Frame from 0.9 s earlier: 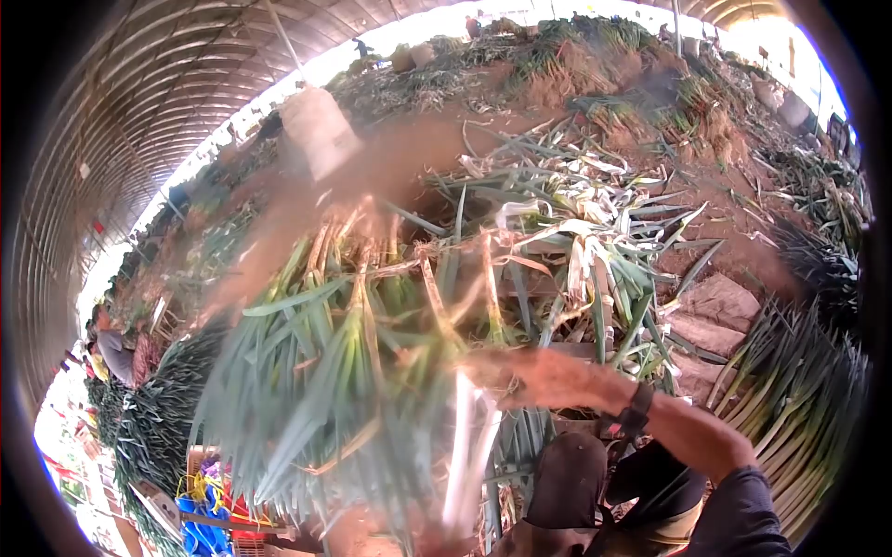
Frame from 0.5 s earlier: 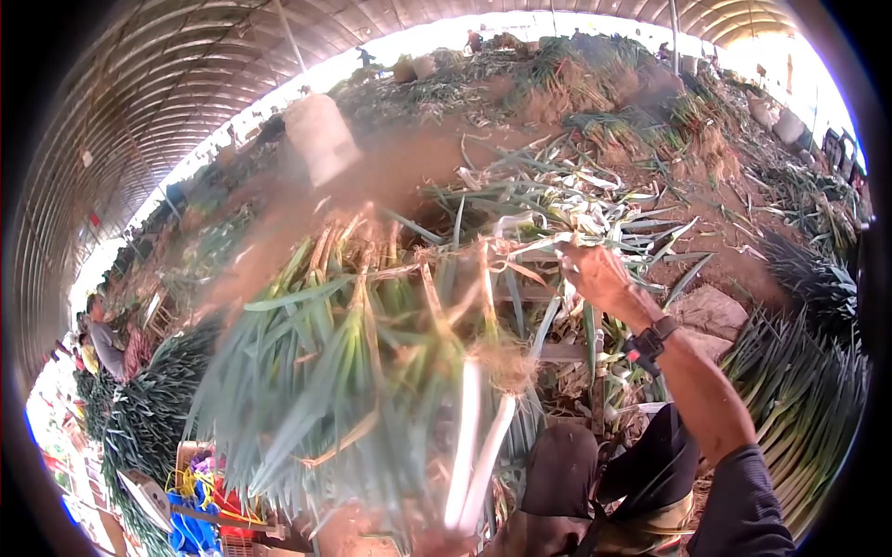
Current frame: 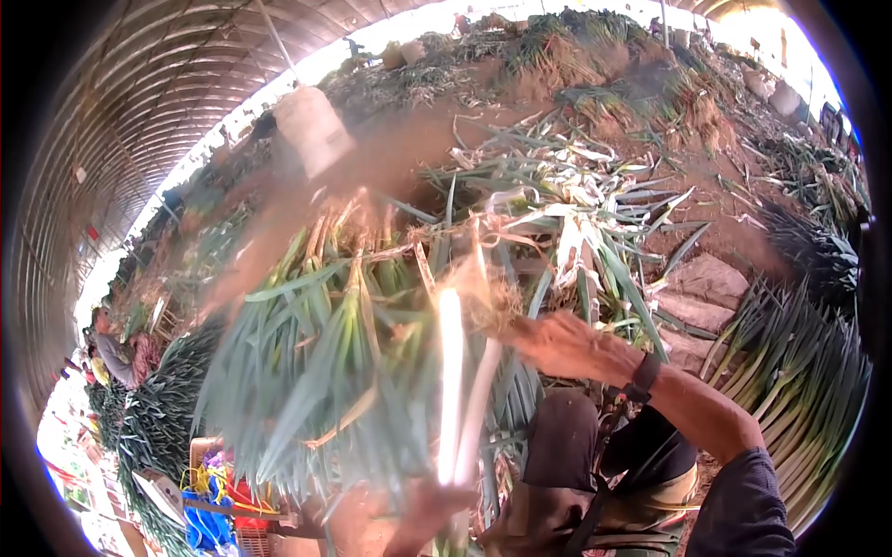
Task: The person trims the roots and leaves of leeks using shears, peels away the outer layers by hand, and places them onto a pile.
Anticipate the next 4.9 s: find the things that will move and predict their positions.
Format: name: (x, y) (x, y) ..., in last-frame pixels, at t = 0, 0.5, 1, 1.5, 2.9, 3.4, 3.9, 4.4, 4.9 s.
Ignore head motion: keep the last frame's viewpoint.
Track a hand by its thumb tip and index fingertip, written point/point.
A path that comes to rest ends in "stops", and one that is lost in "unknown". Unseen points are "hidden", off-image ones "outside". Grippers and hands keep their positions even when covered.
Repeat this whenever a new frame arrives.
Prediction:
pair of peeled leeks: (460, 439) (447, 375) (522, 347) (740, 271) hidden hidden hidden hidden hidden
metal shears: hidden hidden hidden hidden hidden hidden (607, 430) (632, 303) (526, 345)
left hand: (473, 497)/(463, 469) (464, 423)/(458, 405) (514, 421)/(514, 391) (444, 393)/(436, 373) unknown
right hand: (532, 333)/(506, 320) (533, 326)/(504, 291) (527, 346)/(521, 344) (766, 262)/(761, 242) unknown

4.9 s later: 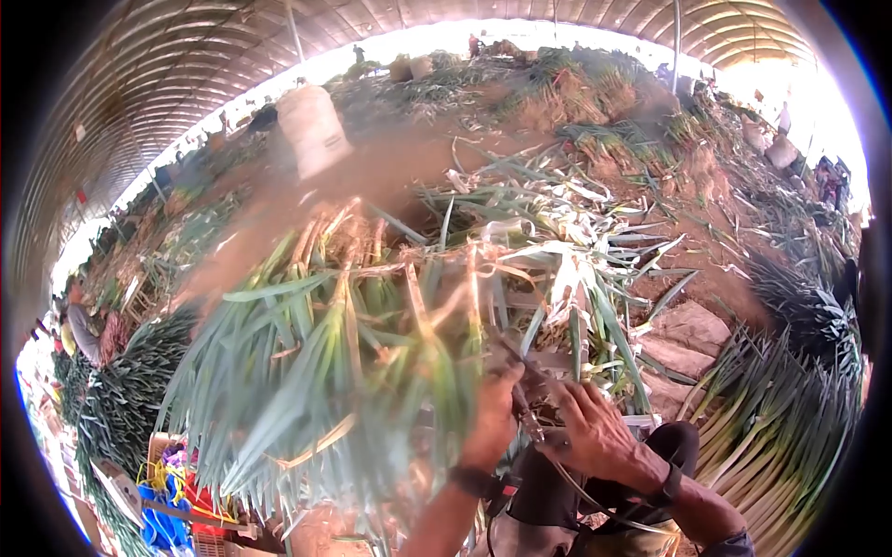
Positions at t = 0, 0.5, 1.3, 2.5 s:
metal shears: (527, 386) (527, 363) (510, 358) (507, 309)
left hand: (515, 365)/(520, 361) (489, 378)/(492, 372) (476, 353)/(468, 349) (487, 349)/(468, 342)
right hand: (544, 445)/(554, 383) (535, 399)/(539, 364) (525, 384)/(527, 352) (517, 330)/(511, 305)

